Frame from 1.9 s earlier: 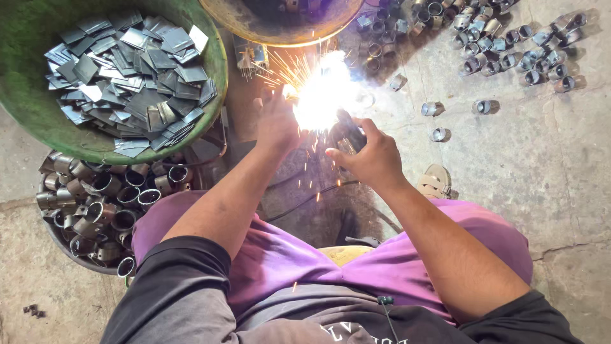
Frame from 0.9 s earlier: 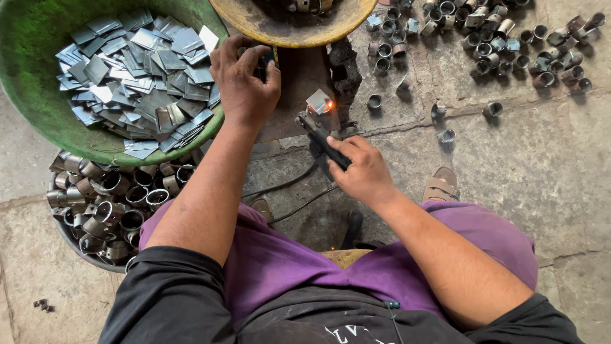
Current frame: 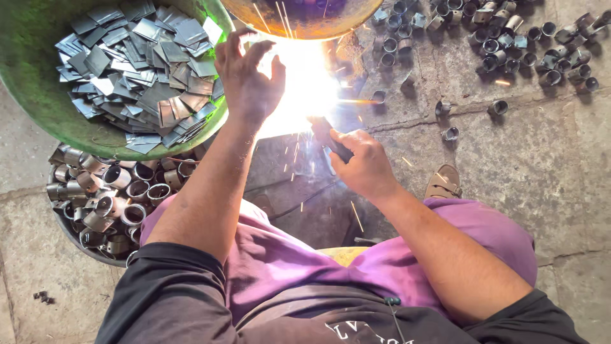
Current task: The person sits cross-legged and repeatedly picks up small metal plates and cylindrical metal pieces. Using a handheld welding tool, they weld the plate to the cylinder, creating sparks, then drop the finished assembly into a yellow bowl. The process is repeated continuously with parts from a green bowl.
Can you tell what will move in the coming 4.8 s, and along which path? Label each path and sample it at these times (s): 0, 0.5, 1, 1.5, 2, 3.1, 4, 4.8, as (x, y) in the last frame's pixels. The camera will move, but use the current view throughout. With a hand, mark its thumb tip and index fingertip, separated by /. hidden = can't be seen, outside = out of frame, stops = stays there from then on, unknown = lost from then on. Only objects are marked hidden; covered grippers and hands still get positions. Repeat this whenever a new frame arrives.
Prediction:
black welding electrode holder: (329, 140) (326, 138) (326, 136) (322, 137) (368, 98) (324, 148) (330, 144) (323, 143)
left hand: (275, 61)/(271, 49) (272, 58)/(268, 43) (272, 61)/(269, 46) (271, 60)/(268, 45) (288, 80)/(287, 42) (264, 61)/(256, 23) (270, 64)/(264, 30) (268, 55)/(257, 25)
right hand: (331, 156)/(334, 133) (331, 159)/(332, 134) (332, 157)/(332, 132) (330, 160)/(330, 135) (373, 123)/(386, 95) (337, 172)/(329, 150) (341, 167)/(335, 146) (336, 168)/(332, 144)

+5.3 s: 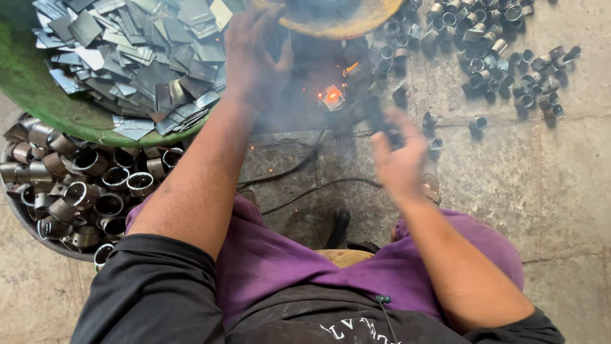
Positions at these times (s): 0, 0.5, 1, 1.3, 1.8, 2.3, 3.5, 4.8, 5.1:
black welding electrode holder: (375, 113) (451, 93) (470, 91) (473, 96) (479, 95) (488, 102) (447, 99) (420, 96) (421, 98)
metal cylinder with square plate on top: (332, 97) (332, 92) (330, 88) (326, 89) (365, 121) hidden hidden hidden hidden
short hollow metal cylinder: hidden hidden hidden hidden hidden hidden (337, 93) (321, 96) (321, 96)
left hand: (285, 45)/(280, 9) (328, 117)/(345, 56) (317, 102)/(345, 51) (318, 102)/(339, 47) (357, 140)/(384, 99) outside (331, 122)/(328, 89) (186, 62)/(178, 25) (179, 49)/(176, 9)
right hand: (379, 136)/(387, 112) (459, 114)/(467, 91) (477, 113)/(483, 90) (481, 116)/(486, 94) (486, 118)/(490, 92) (503, 110)/(489, 103) (457, 106)/(457, 91) (431, 104)/(432, 91) (431, 107)/(431, 94)

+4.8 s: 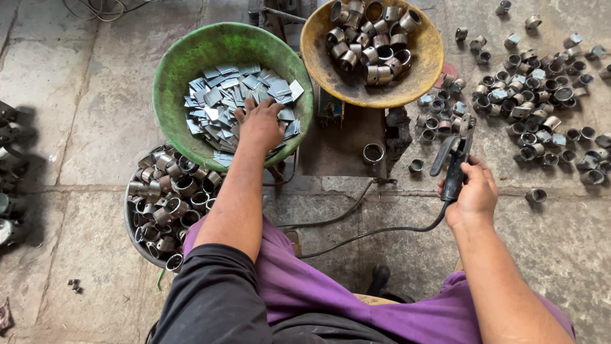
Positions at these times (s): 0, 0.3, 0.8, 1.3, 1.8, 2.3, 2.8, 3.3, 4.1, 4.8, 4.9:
black welding electrode holder: (456, 161) (457, 162) (453, 164) (452, 166) (452, 165) (446, 171) (442, 176) (440, 175) (426, 180) (409, 188) (408, 188)
small square metal plate: hidden hidden hidden hidden hidden (331, 125) (376, 154) stops
left hand: (281, 128)/(282, 107) (279, 120)/(283, 100) (280, 119)/(281, 115) (274, 115)/(268, 115) (273, 144)/(275, 124) (324, 140)/(320, 128) (369, 168)/(369, 144) (368, 167)/(367, 138) (371, 167)/(368, 158) (370, 172)/(369, 159) (369, 172)/(368, 160)
right hand: (467, 167)/(467, 158) (466, 169)/(466, 160) (465, 172)/(464, 161) (465, 173)/(464, 163) (464, 173)/(464, 164) (456, 177)/(456, 168) (452, 181)/(451, 172) (450, 179)/(447, 171) (418, 182)/(430, 175) (392, 202)/(412, 190) (391, 203)/(411, 191)

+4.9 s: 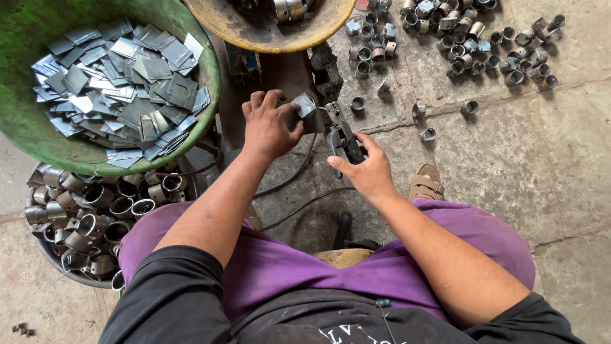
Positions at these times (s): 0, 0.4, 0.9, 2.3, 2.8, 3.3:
black welding electrode holder: (345, 137) (342, 138) (342, 139) (347, 127) (316, 145) (314, 144)
left hand: (300, 126)/(296, 110) (298, 125)/(296, 110) (299, 125)/(297, 110) (294, 126)/(296, 110) (260, 85)/(258, 66) (261, 83)/(260, 66)
right hand: (329, 160)/(349, 137) (326, 163)/(346, 139) (325, 163)/(346, 138) (347, 144)/(351, 123) (325, 168)/(324, 143) (321, 167)/(322, 141)

